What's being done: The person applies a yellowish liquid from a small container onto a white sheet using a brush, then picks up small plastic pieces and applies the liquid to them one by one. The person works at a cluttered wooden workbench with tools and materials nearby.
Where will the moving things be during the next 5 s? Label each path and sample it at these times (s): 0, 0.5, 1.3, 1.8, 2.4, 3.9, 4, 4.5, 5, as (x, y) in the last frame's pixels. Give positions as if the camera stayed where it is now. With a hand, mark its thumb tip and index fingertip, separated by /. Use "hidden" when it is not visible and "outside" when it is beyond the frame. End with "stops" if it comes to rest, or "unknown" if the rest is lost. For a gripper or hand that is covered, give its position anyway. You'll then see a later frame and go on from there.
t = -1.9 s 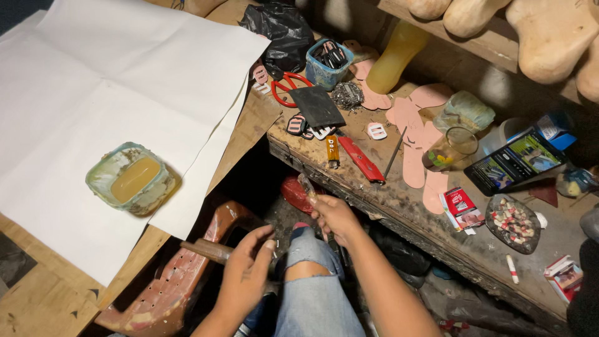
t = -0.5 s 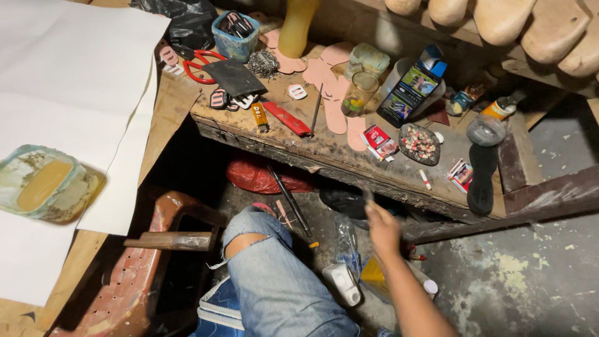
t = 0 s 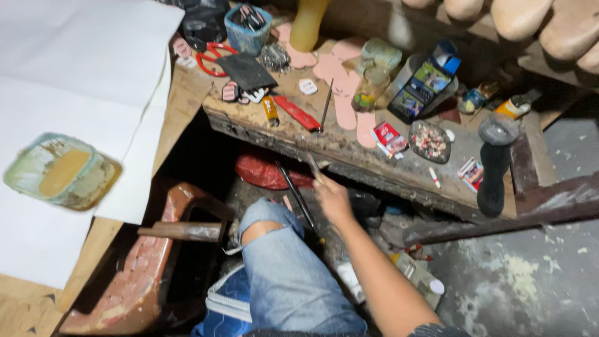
small paintbrush with orange handle: (316, 174) (380, 210) (359, 196) (374, 202) (372, 197) (353, 197) stops
right hand: (319, 183)/(315, 177) (385, 215)/(378, 214) (348, 190)/(345, 192) (368, 197)/(368, 200) (367, 197)/(366, 190) (346, 192)/(356, 191) (349, 196)/(359, 192) (353, 200)/(366, 176) (352, 197)/(359, 185)

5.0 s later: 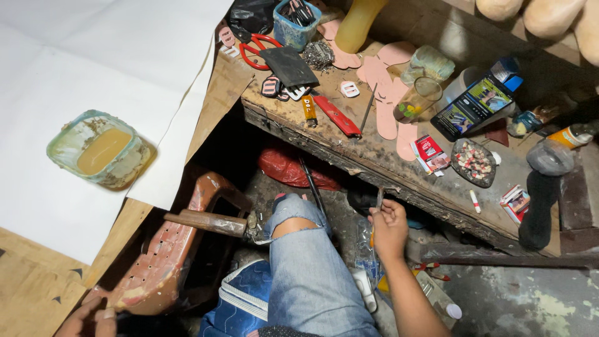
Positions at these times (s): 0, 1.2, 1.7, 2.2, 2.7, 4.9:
small paintbrush with orange handle: (377, 210) (298, 173) (285, 171) (325, 178) (331, 179) (297, 168)
left hand: (112, 292)/(103, 283) (234, 249)/(228, 232) (273, 178)/(277, 170) (310, 183)/(310, 177) (313, 198)/(317, 180) unknown
right hand: (375, 206)/(384, 195) (308, 160)/(308, 158) (306, 163)/(301, 159) (352, 182)/(352, 182) (345, 181)/(337, 186) (305, 148)/(296, 156)

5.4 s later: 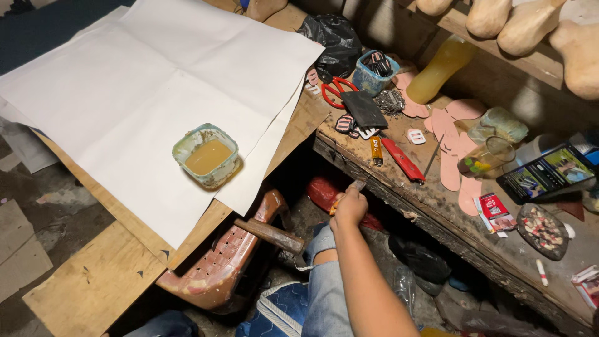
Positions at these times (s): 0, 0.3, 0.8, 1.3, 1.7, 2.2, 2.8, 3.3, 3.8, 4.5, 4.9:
small paintbrush with orange handle: (346, 196) (359, 202) (355, 203) (380, 218) (359, 216) (253, 262) (213, 282) (244, 253) (267, 231) (200, 283) (212, 255)
right hand: (361, 179)/(348, 187) (378, 189)/(365, 193) (353, 186)/(349, 190) (393, 202)/(381, 211) (350, 199)/(351, 204) (261, 278)/(260, 251) (220, 296)/(219, 267) (252, 260)/(245, 242) (271, 245)/(263, 223) (225, 295)/(210, 265) (222, 268)/(215, 247)

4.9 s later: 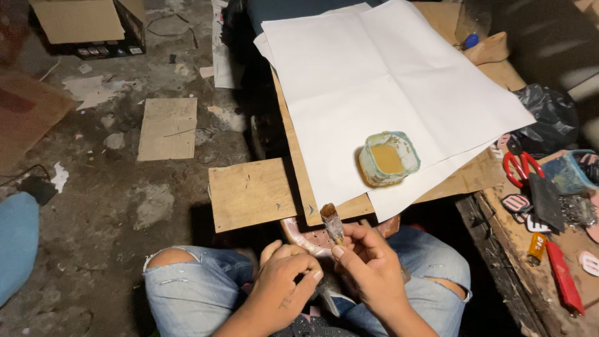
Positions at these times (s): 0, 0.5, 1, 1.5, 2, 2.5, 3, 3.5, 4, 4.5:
small paintbrush with orange handle: (336, 234) (397, 248) (435, 243) (408, 263) (434, 130) (403, 91) (418, 166) (384, 190) (443, 159) (373, 94)
pale green square glue container: (388, 159) (388, 159) (388, 159) (394, 150) (369, 107) (369, 109) (364, 104) stops
left hand: (316, 273)/(313, 271) (320, 269)/(339, 241) (341, 253)/(344, 237) (386, 183)/(366, 133) (364, 138)/(345, 91) (366, 140)/(345, 93) (348, 145)/(330, 115) (354, 153)/(329, 114) stops
right hand: (340, 250)/(340, 229) (402, 266)/(402, 247) (454, 247)/(448, 239) (438, 254)/(419, 250) (438, 141)/(443, 127) (400, 96)/(404, 86) (423, 160)/(426, 159) (390, 186)/(394, 182) (440, 154)/(442, 155) (371, 96)/(374, 85)

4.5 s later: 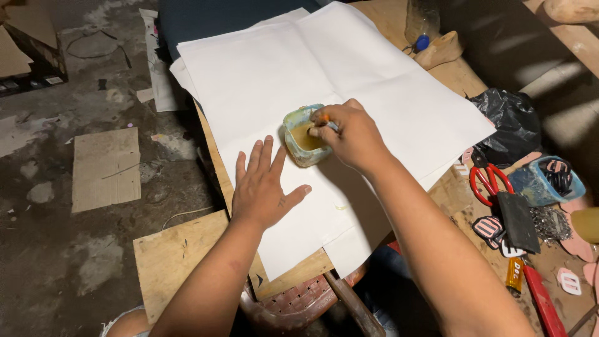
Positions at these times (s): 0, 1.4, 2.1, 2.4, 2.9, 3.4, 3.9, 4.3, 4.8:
small paintbrush with orange handle: (319, 124) (391, 129) (402, 125) (374, 119) (416, 162) (404, 182) (325, 126) (394, 107) (362, 105)
right hand: (317, 127)/(319, 114) (390, 136)/(391, 126) (402, 120)/(401, 117) (377, 119)/(377, 115) (417, 162)/(416, 156) (403, 187)/(401, 180) (326, 134)/(327, 121) (395, 95)/(398, 94) (361, 109)/(364, 106)

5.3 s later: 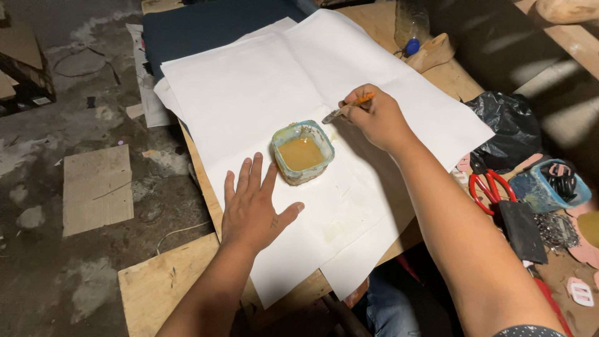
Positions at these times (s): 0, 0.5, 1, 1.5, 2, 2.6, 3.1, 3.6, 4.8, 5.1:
small paintbrush with orange handle: (347, 108) (385, 165) (335, 126) (360, 146) (345, 150) (350, 167) (320, 141) (360, 123) (422, 191) (383, 201)
pale green square glue container: (302, 152) (302, 152) (276, 148) (281, 152) (277, 150) (267, 149) stops
left hand: (303, 205)/(271, 164) (307, 196)/(267, 149) (287, 181)/(247, 136) (289, 183)/(248, 137) (287, 180)/(241, 139) (281, 178)/(231, 141) (279, 177)/(229, 141) (280, 178)/(230, 141) (279, 178)/(231, 141) (277, 181)/(238, 138)
right hand: (347, 110)/(349, 105) (382, 162)/(381, 158) (332, 130)/(334, 126) (354, 153)/(355, 149) (340, 142)/(343, 138) (345, 174)/(346, 171) (314, 150)/(316, 147) (352, 127)/(357, 125) (408, 194)/(407, 192) (375, 209)/(370, 204)

